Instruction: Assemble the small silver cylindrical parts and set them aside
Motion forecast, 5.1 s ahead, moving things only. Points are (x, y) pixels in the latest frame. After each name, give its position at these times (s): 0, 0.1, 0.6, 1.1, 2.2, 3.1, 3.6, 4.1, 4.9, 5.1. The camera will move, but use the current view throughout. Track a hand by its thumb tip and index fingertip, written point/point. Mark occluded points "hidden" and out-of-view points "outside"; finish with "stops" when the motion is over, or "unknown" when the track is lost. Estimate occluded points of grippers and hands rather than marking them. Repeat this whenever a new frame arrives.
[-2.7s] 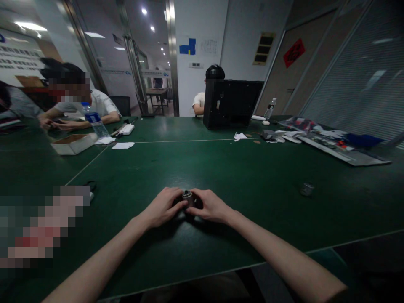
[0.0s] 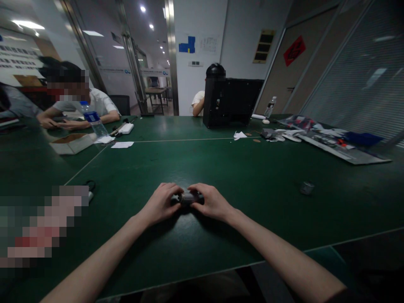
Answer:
right hand: (193, 205)/(188, 192) (193, 205)/(188, 192) (188, 209)/(189, 197) (186, 210)/(195, 200) (188, 210)/(197, 201) (189, 209)/(194, 202) (189, 208)/(190, 202) (188, 213)/(195, 205) (186, 214)/(191, 205) (187, 212)/(191, 204)

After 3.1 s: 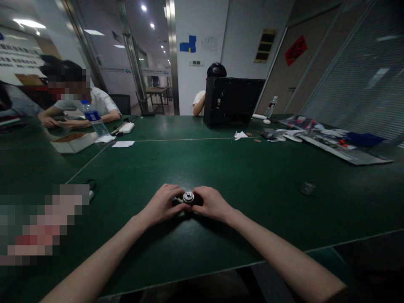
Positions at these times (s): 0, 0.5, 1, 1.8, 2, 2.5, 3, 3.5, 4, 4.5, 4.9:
left hand: (189, 206)/(187, 200) (187, 202)/(189, 198) (188, 207)/(188, 199) (189, 201)/(183, 200) (189, 201)/(184, 199) (189, 204)/(186, 199) (186, 204)/(190, 195) (184, 204)/(193, 192) (184, 204)/(192, 192) stops
right hand: (189, 208)/(195, 202) (190, 208)/(191, 202) (189, 212)/(195, 204) (187, 213)/(192, 205) (188, 212)/(192, 204) (189, 211)/(193, 203) (192, 205)/(189, 196) (193, 203)/(187, 192) (193, 203)/(189, 195) stops

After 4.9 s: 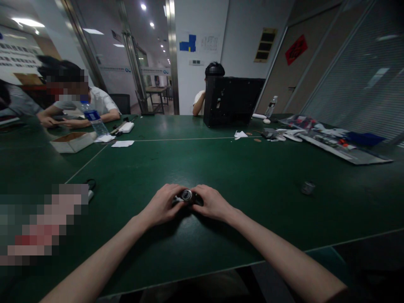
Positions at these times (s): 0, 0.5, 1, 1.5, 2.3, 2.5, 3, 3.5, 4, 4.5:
left hand: (185, 203)/(189, 193) (186, 200)/(184, 196) (187, 198)/(183, 197) stops

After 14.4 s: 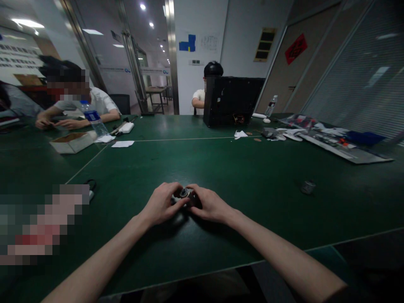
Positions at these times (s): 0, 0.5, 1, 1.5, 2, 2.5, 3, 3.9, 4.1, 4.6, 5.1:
right hand: (192, 209)/(186, 190) (192, 209)/(186, 190) (192, 209)/(186, 192) (191, 210)/(186, 198) stops

